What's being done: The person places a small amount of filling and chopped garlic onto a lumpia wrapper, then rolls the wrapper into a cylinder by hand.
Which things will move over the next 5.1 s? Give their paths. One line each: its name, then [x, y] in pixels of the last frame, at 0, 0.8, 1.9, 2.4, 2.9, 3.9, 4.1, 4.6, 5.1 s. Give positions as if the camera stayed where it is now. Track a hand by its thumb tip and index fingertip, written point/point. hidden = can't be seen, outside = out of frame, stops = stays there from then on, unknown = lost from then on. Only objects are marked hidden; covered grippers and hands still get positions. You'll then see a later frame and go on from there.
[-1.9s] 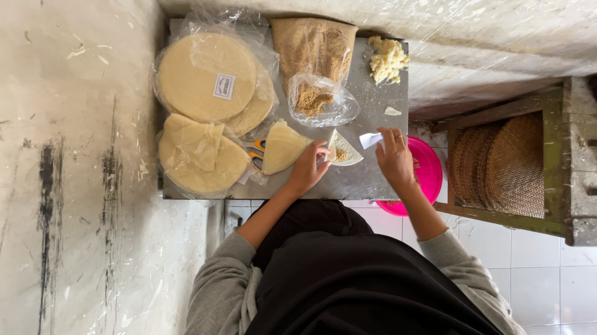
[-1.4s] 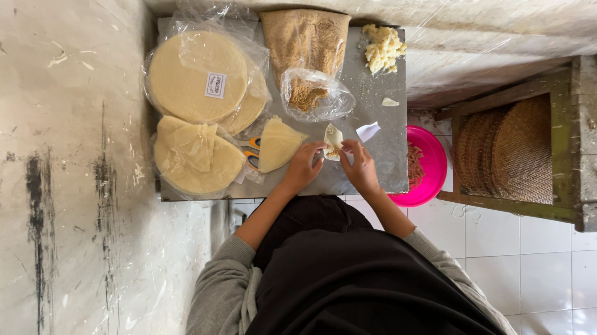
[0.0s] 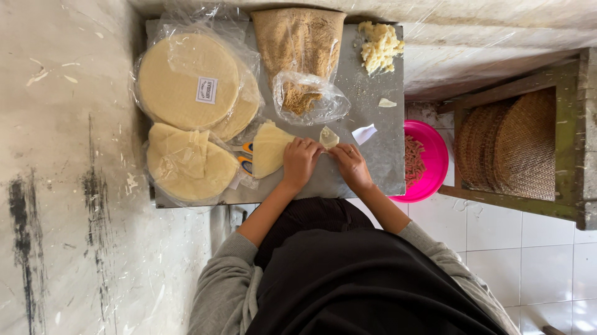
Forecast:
triangular lumpia wrapper: hidden hidden hidden hidden hidden [275, 140] [277, 134] [292, 144] [318, 148]
left hand: [324, 151]/[320, 148] [322, 145]/[321, 142] [322, 136]/[319, 133] [321, 128]/[316, 127] [321, 140]/[319, 137] [284, 162]/[275, 154] [290, 152]/[279, 146] [302, 158]/[301, 154] [309, 144]/[300, 134]
right hand: [336, 156]/[331, 149] [332, 148]/[334, 143] [333, 137]/[333, 132] [332, 129]/[333, 126] [332, 139]/[331, 137] [338, 140]/[325, 118] [338, 143]/[323, 124] [395, 93]/[383, 65] [371, 111]/[363, 104]

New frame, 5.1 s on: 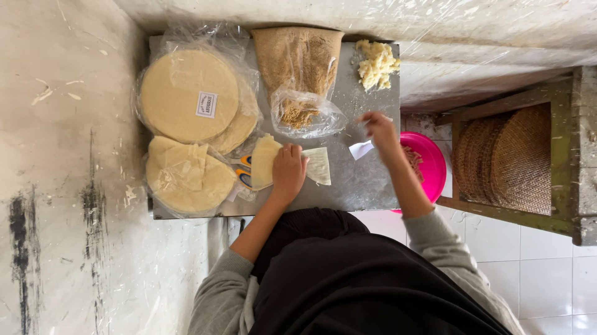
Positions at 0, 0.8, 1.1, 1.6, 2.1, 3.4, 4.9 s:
white paper scoop: [361, 149] [361, 149] [361, 149] [361, 149] [361, 149] [361, 149] [318, 124]
left hand: [308, 160]/[300, 150] [310, 163]/[303, 164] [309, 163]/[303, 164] [310, 163]/[303, 164] [309, 163]/[304, 164] [308, 164]/[304, 163] [312, 171]/[308, 166]
right hand: [370, 128]/[362, 121] [343, 169]/[329, 150] [336, 168]/[321, 145] [342, 177]/[323, 158] [341, 181]/[323, 160] [324, 179]/[313, 161] [320, 129]/[321, 124]

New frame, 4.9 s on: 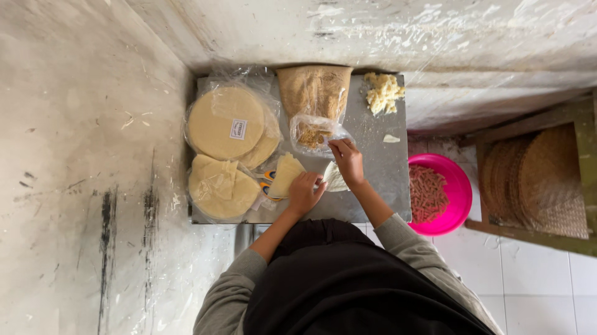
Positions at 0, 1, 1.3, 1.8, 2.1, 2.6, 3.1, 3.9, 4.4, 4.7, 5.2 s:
white paper scoop: [328, 142] [356, 175] [381, 155] stops
triangular lumpia wrapper: [334, 178] [333, 178] [335, 176] [329, 174] [329, 173] [329, 171] [331, 170] [333, 167] stops
left hand: [325, 184]/[320, 180] [321, 188]/[318, 177] [323, 192]/[323, 180] [323, 190]/[325, 181] [324, 180]/[321, 179] [327, 179]/[324, 177] [329, 176]/[323, 174] [330, 167]/[326, 164] stops
right hand: [331, 146]/[331, 142] [365, 178]/[359, 170] [349, 182]/[354, 174] [332, 186]/[330, 181] [331, 192]/[331, 178] [334, 179]/[333, 175] [337, 175]/[338, 172] [339, 167]/[343, 165] [339, 163]/[344, 159] [339, 169]/[340, 163] [339, 164]/[339, 161]

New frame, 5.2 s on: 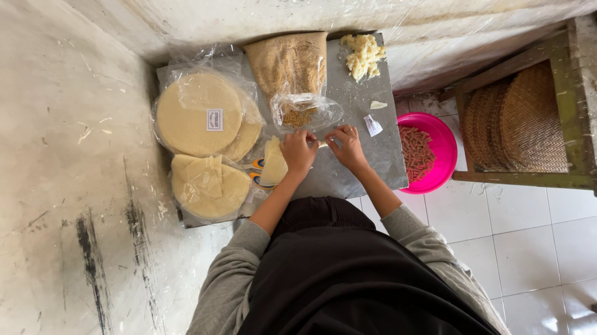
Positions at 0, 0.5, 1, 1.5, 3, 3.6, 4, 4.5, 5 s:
triangular lumpia wrapper: [323, 143] [323, 151] [377, 155] hidden hidden hidden hidden hidden hidden
triangular lumpia wrapper: hidden hidden [285, 153] [283, 157] [336, 156] [336, 154] [336, 153] [334, 152] [330, 151]
left hand: [318, 142]/[314, 141] [319, 153]/[318, 147] [298, 173]/[293, 163] [277, 152]/[275, 151] [324, 158]/[317, 159] [324, 158]/[318, 158] [324, 157]/[318, 157] [323, 156]/[316, 151] [321, 156]/[314, 150]
right hand: [329, 142]/[329, 139] [331, 149]/[329, 145] [386, 158]/[381, 155] [404, 146]/[407, 138] [379, 108]/[370, 85] [382, 98]/[367, 77] [379, 97]/[363, 77] [366, 109]/[356, 99] [349, 149]/[330, 137]

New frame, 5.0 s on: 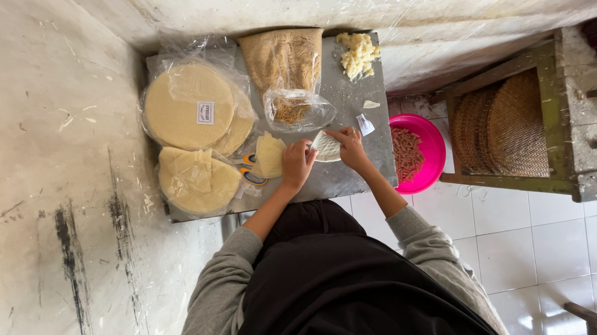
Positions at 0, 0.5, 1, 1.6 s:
right hand: [345, 146]/[326, 133] [343, 155]/[331, 139] [337, 159]/[321, 137] [337, 162]/[330, 136]

